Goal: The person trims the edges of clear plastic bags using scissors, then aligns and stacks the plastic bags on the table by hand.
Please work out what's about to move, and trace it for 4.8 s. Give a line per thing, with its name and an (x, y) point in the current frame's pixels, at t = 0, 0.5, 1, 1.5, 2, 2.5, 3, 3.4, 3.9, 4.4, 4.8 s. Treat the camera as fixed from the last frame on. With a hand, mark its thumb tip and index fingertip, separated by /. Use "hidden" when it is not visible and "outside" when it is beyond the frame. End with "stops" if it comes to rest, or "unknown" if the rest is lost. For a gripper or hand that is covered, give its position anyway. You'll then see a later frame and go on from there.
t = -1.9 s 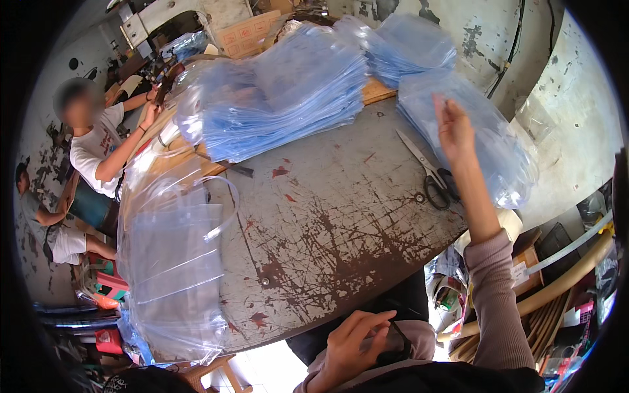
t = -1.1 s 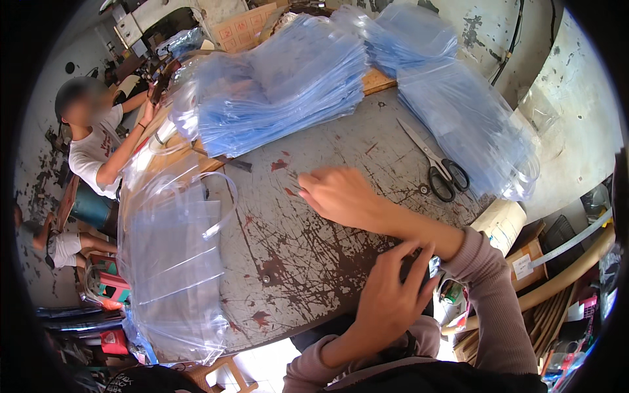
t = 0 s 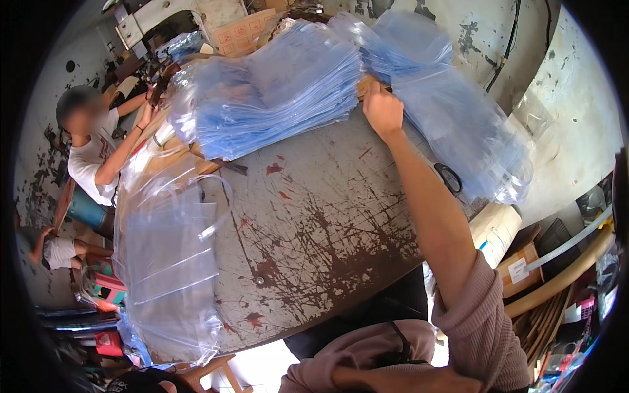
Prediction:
left hand: outside (474, 255)/(466, 243) (459, 269)/(459, 253) (452, 289)/(463, 266) (448, 281)/(460, 260) (448, 272)/(459, 246) (452, 267)/(463, 248) (453, 274)/(461, 254) (443, 313)/(456, 299) (442, 317)/(462, 274) (436, 266)/(441, 235)

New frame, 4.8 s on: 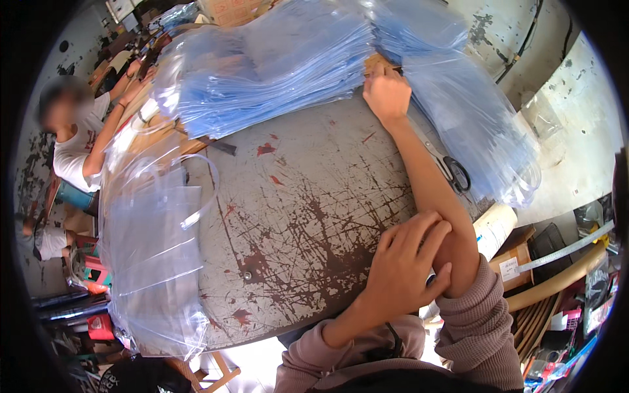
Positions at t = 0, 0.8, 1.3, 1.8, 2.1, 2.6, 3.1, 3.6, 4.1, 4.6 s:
left hand: (442, 269)/(451, 236) (469, 275)/(478, 226) (436, 325)/(450, 278) (470, 318)/(487, 271) (469, 351)/(479, 341) (462, 339)/(464, 344) (460, 302)/(462, 298) (433, 321)/(449, 299) (449, 307)/(452, 303) (454, 299)/(448, 302)
right hand: (368, 76)/(376, 72) (369, 75)/(374, 73) (375, 66)/(379, 70) (384, 87)/(389, 87) (497, 285)/(490, 272) (462, 251)/(458, 252) (426, 267)/(426, 268) (429, 269)/(429, 270) (431, 272)/(431, 273) (434, 272)/(435, 272)

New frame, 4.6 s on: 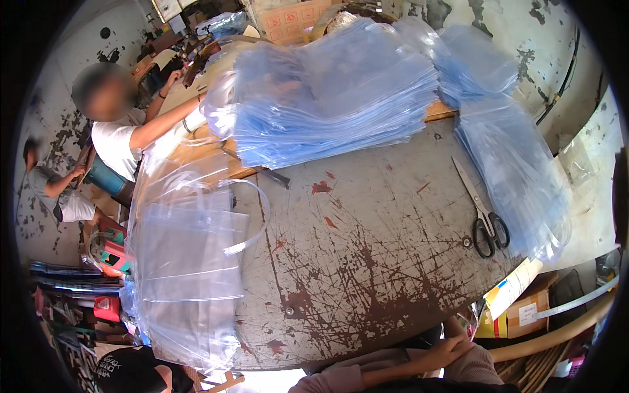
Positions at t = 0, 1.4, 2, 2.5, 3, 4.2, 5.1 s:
left hand: (471, 345)/(465, 347) (460, 344)/(463, 341) (458, 349)/(468, 332) (464, 329)/(461, 318) (465, 320)/(462, 315) (371, 386)/(380, 360) (408, 381)/(418, 358)
right hand: (454, 314)/(455, 314) (454, 300)/(455, 299) (463, 300)/(464, 298) (447, 294)/(449, 290) (452, 290)/(453, 286) (563, 280)/(568, 274) (554, 226)/(552, 206)

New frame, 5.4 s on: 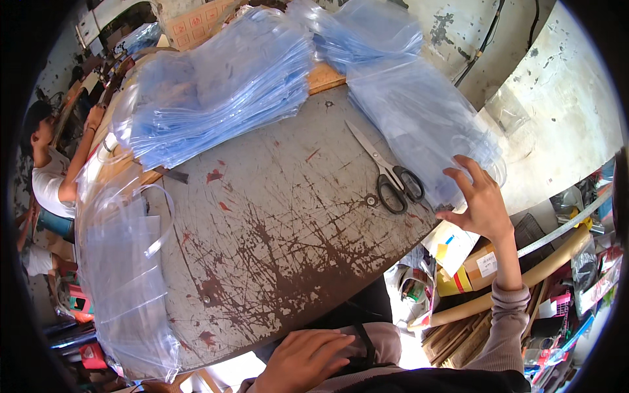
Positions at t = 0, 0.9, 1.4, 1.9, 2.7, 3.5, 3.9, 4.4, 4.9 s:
left hand: (348, 363)/(351, 339) (449, 193)/(450, 182) (465, 199)/(462, 181) (444, 169)/(443, 149) (436, 176)/(437, 146) (448, 178)/(447, 164) (444, 177)/(441, 173) (455, 191)/(451, 170) (447, 178)/(443, 169)
right hand: (447, 203)/(451, 176) (482, 161)/(482, 156) (493, 154)/(493, 140) (492, 141)/(497, 128) (466, 146)/(476, 136) (475, 150)/(486, 139) (463, 166)/(470, 149) (473, 148)/(486, 137) (462, 167)/(474, 149)

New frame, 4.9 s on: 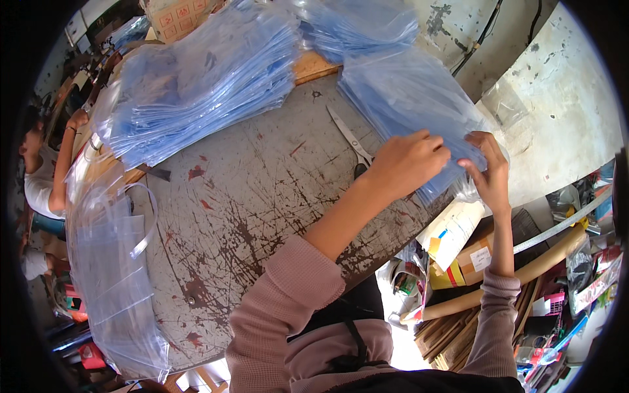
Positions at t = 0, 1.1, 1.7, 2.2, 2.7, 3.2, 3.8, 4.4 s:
stack of clear plastic bags: (417, 110) (417, 112) (419, 108) (418, 109) (418, 109) (446, 81) (414, 92) (361, 177)
left hand: (441, 172)/(438, 163) (436, 161)/(435, 155) (422, 194)/(428, 178) (421, 185)/(424, 173) (444, 159)/(440, 154) (408, 135)/(403, 119) (283, 50)/(261, 53) (272, 136)/(265, 160)
right hand: (458, 161)/(471, 143) (444, 182)/(463, 143) (465, 158)/(473, 137) (464, 161)/(471, 141) (462, 166)/(473, 141) (506, 117)/(518, 104) (545, 58)/(537, 56) (528, 186)/(521, 174)

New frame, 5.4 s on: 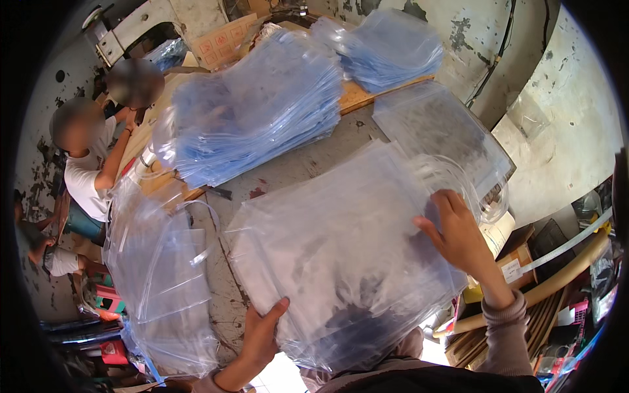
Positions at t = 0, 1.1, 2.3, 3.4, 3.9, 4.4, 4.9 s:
stack of clear plastic bags: (344, 255) (300, 222) (293, 163) (323, 249) (269, 187) (275, 144) (303, 90)
left hand: (285, 301)/(274, 289) (227, 282)/(218, 261) (216, 256)/(206, 239) (241, 273)/(247, 269) (210, 254)/(196, 231) (219, 235)/(202, 216) (230, 175)/(234, 165)
right hand: (422, 219)/(441, 195) (434, 170)/(429, 146) (402, 188)/(406, 154) (377, 189)/(384, 192) (381, 148)/(389, 118) (368, 160)/(376, 136) (450, 67)/(467, 35)

